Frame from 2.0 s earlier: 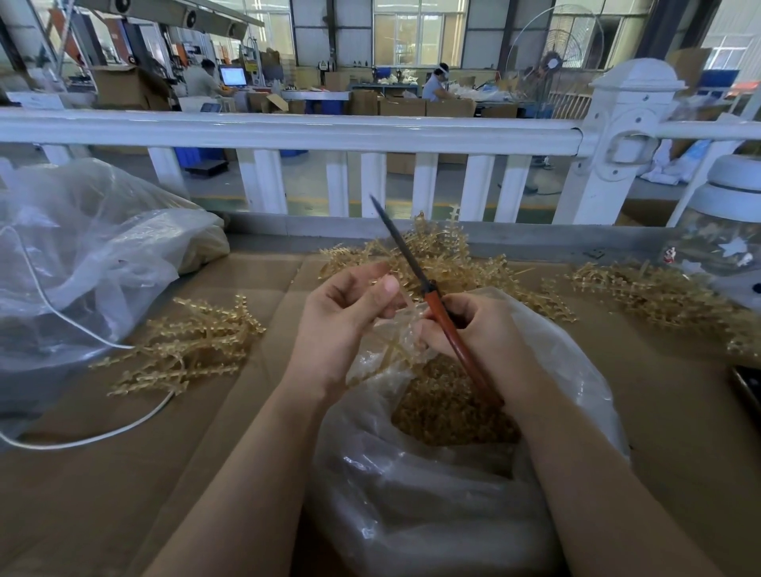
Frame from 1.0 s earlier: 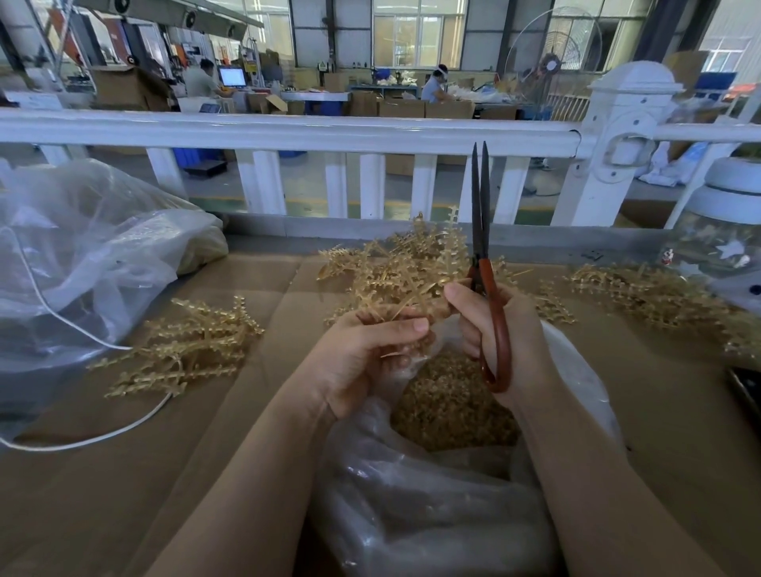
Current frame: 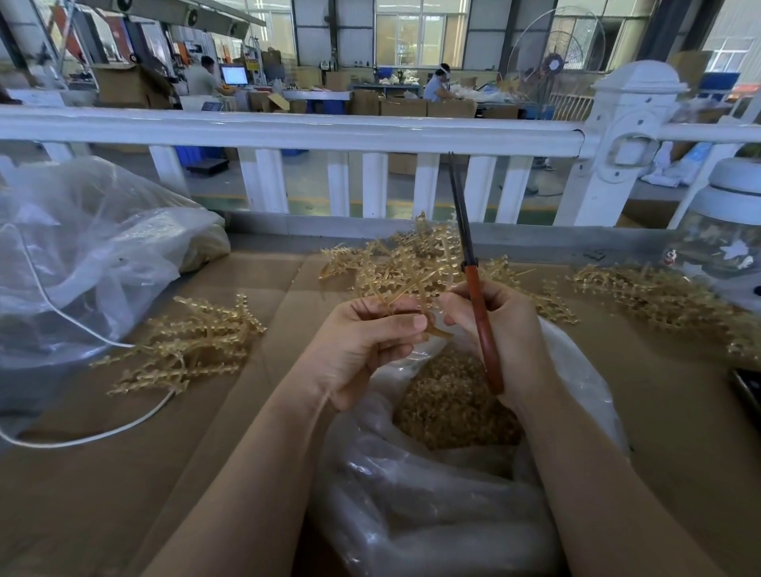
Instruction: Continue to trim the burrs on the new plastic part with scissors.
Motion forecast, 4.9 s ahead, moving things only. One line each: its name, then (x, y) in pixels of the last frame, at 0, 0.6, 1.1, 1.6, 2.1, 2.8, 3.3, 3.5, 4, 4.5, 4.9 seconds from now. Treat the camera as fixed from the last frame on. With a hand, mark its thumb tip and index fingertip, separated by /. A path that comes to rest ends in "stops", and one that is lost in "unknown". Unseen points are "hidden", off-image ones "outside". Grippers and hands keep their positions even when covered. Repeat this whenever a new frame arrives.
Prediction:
red-handled scissors: (470, 265) (463, 272) (467, 269) (484, 260) (483, 261) (496, 256) (427, 298) (428, 303) (424, 314) stops
gold plastic leafy sprig: (416, 295) (409, 288) (412, 291) (412, 293) (432, 321) (361, 263) (345, 284) (336, 275) (314, 268) (306, 264) (318, 264)
left hand: (427, 326)/(425, 311) (421, 317)/(412, 304) (423, 326)/(416, 310) (432, 334)/(427, 318) (409, 287)/(405, 256) (363, 271)/(368, 281) (362, 281)/(370, 283) (374, 289)/(380, 284) (366, 293)/(377, 281) (366, 285)/(376, 283) (363, 285)/(367, 280)
right hand: (435, 295)/(442, 294) (432, 302)/(437, 304) (431, 294)/(435, 300) (444, 289)/(449, 289) (446, 296)/(448, 291) (453, 279)/(464, 275) (401, 328)/(424, 322) (397, 332)/(422, 321) (396, 338)/(423, 314) (401, 335)/(426, 317) (403, 338)/(427, 319)

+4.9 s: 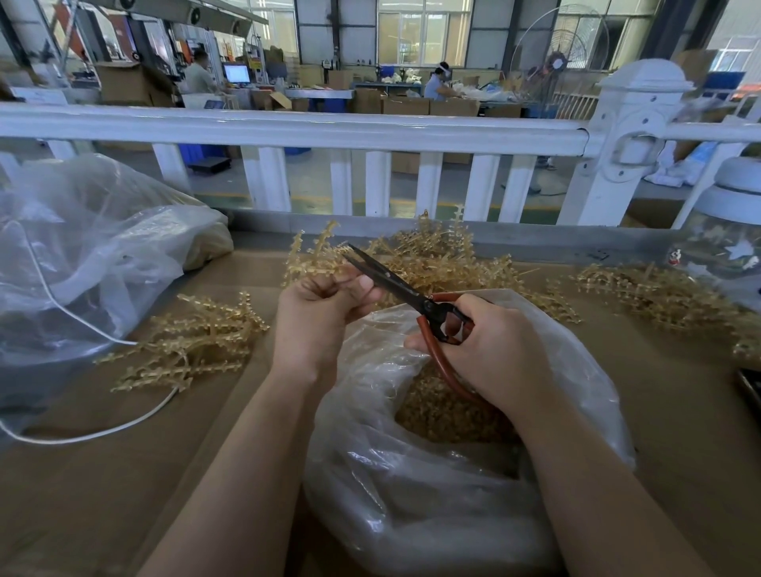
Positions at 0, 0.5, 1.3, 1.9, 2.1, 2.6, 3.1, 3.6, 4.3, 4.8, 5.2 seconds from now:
red-handled scissors: (430, 309) (433, 308) (434, 309) (432, 311) (433, 310) (432, 308) (451, 280) (444, 284) (431, 295) (433, 301) (434, 301)
gold plastic leafy sprig: (321, 262) (348, 257) (352, 252) (356, 257) (357, 257) (362, 260) (394, 272) (383, 265) (401, 276) (396, 279) (388, 270)
left hand: (366, 283)/(370, 278) (372, 296)/(392, 291) (375, 296)/(387, 297) (377, 304)/(385, 306) (376, 302)/(385, 305) (379, 298)/(382, 303) (421, 312)/(431, 312) (408, 294)/(404, 300) (398, 287)/(401, 282) (389, 281)/(397, 279) (385, 283)/(391, 282)
right hand: (406, 336)/(430, 318) (405, 335)/(439, 317) (410, 336)/(436, 315) (413, 336)/(438, 322) (411, 334)/(443, 325) (408, 336)/(441, 329) (423, 311)/(427, 316) (422, 319)/(425, 324) (417, 316)/(425, 324) (408, 330)/(428, 329) (415, 327)/(443, 315)

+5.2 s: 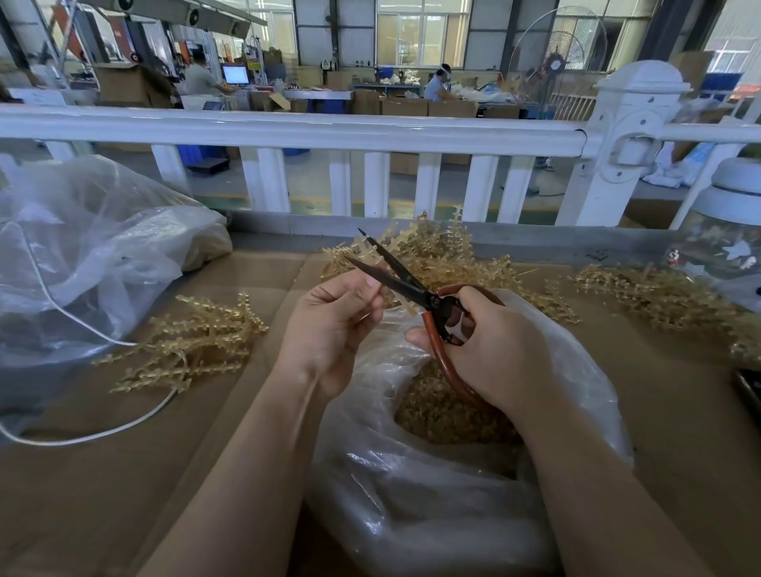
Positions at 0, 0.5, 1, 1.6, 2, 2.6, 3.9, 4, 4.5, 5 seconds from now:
red-handled scissors: (433, 302) (432, 305) (432, 304) (434, 305) (436, 306) (437, 306) (433, 308) (433, 308) (470, 274) (473, 272)
gold plastic leafy sprig: (386, 271) (387, 269) (386, 264) (391, 266) (390, 267) (402, 277) (401, 280) (401, 280) (404, 286) (421, 287)
left hand: (384, 284)/(389, 283) (382, 288)/(385, 287) (382, 284)/(386, 286) (390, 291)/(384, 286) (367, 278)/(375, 280) (385, 287)/(389, 289) (377, 294)/(389, 285) (379, 292)/(390, 287) (370, 288)/(381, 292) (396, 296)/(403, 296)
right hand: (414, 328)/(441, 317) (411, 329)/(438, 319) (406, 329)/(442, 316) (409, 328)/(441, 319) (411, 332)/(446, 328) (411, 331)/(436, 313) (409, 339)/(438, 330) (408, 339)/(437, 328) (445, 290)/(443, 321) (437, 301)/(437, 315)

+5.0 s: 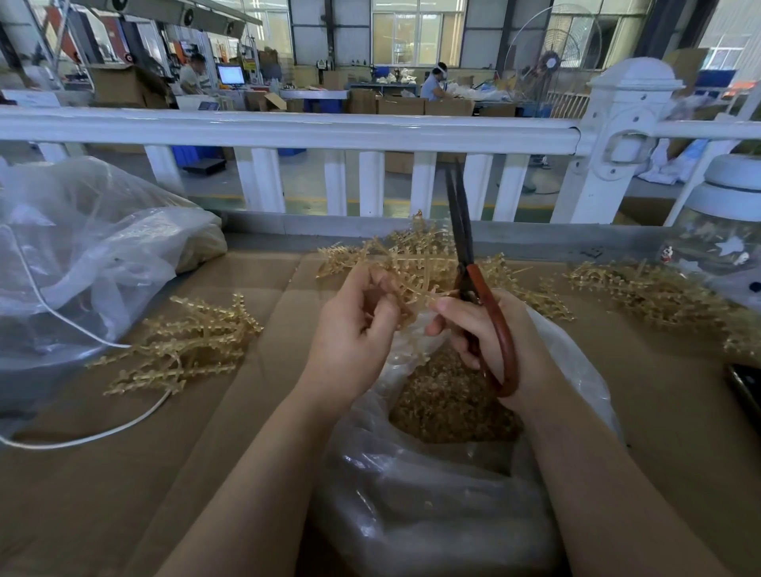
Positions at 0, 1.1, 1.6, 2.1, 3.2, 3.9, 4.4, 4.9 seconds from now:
red-handled scissors: (467, 270) (476, 267) (474, 271) (479, 267) (464, 273) (508, 260) (475, 272) (472, 272)
gold plastic leafy sprig: (416, 285) (412, 289) (362, 251) (354, 251) (417, 328) (423, 297) (413, 299) (414, 290)
left hand: (391, 295)/(398, 295) (408, 292)/(407, 300) (367, 274)/(371, 274) (356, 267)/(358, 275) (416, 308)/(424, 298) (447, 335)/(447, 318) (383, 279)/(391, 291) (419, 302)/(422, 306)
right hand: (432, 299)/(432, 313) (442, 292)/(430, 298) (438, 294)/(432, 312) (446, 296)/(437, 311) (432, 290)/(425, 310) (463, 277)/(450, 293) (433, 302)/(440, 311) (431, 292)/(433, 305)

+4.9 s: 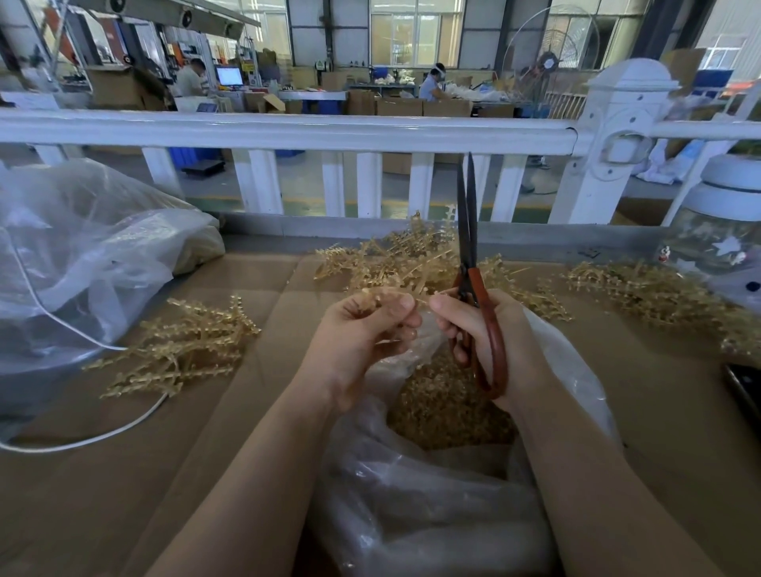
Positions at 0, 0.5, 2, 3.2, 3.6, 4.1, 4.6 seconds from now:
red-handled scissors: (467, 274) (462, 276) (421, 308) (424, 302) stops
gold plastic leafy sprig: (410, 292) (405, 289) (339, 257) stops
left hand: (414, 304)/(418, 307) (404, 296)/(404, 301) (377, 279)/(376, 279) (377, 285)/(379, 278) (380, 283)/(385, 274) (384, 289)/(379, 276) (383, 288)/(380, 280)
right hand: (426, 293)/(429, 306) (422, 306)/(424, 312) (390, 338)/(420, 320) (396, 330)/(427, 315) (395, 332)/(429, 327) (399, 327)/(433, 321) (396, 330)/(431, 328)

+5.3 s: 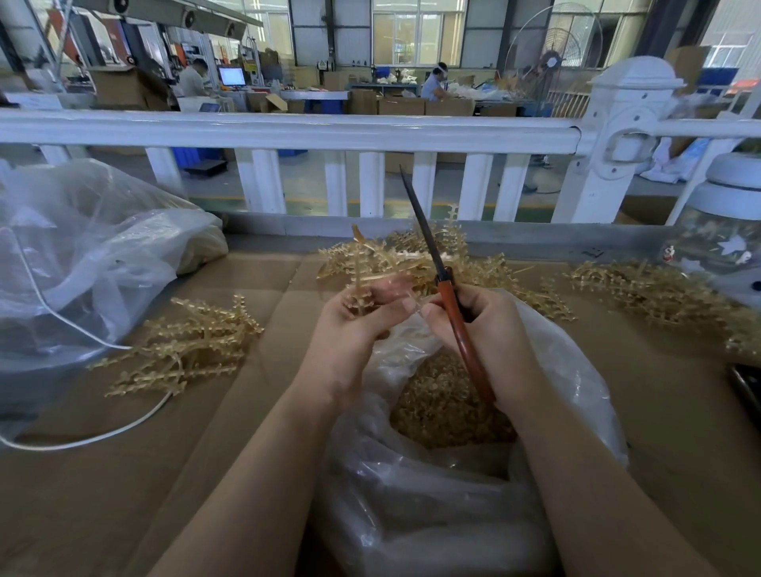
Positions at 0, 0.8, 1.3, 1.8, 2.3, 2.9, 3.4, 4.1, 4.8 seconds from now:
red-handled scissors: (444, 276) (435, 289) (425, 304) stops
gold plastic leafy sprig: (378, 271) (364, 284) (353, 276) (344, 274) (345, 273) (357, 269) (353, 273) (352, 274) (357, 282)
left hand: (421, 306)/(409, 296) (381, 285)/(385, 296) (371, 287)/(378, 293) (367, 282)/(372, 292) (365, 282)/(367, 290) (369, 286)/(375, 293) (374, 286)/(377, 287) (373, 288)/(377, 288) (377, 291)/(379, 291)
right hand: (416, 306)/(420, 315) (404, 316)/(428, 310) (394, 334)/(438, 321) (396, 329)/(442, 328) (396, 330)/(435, 326) stops

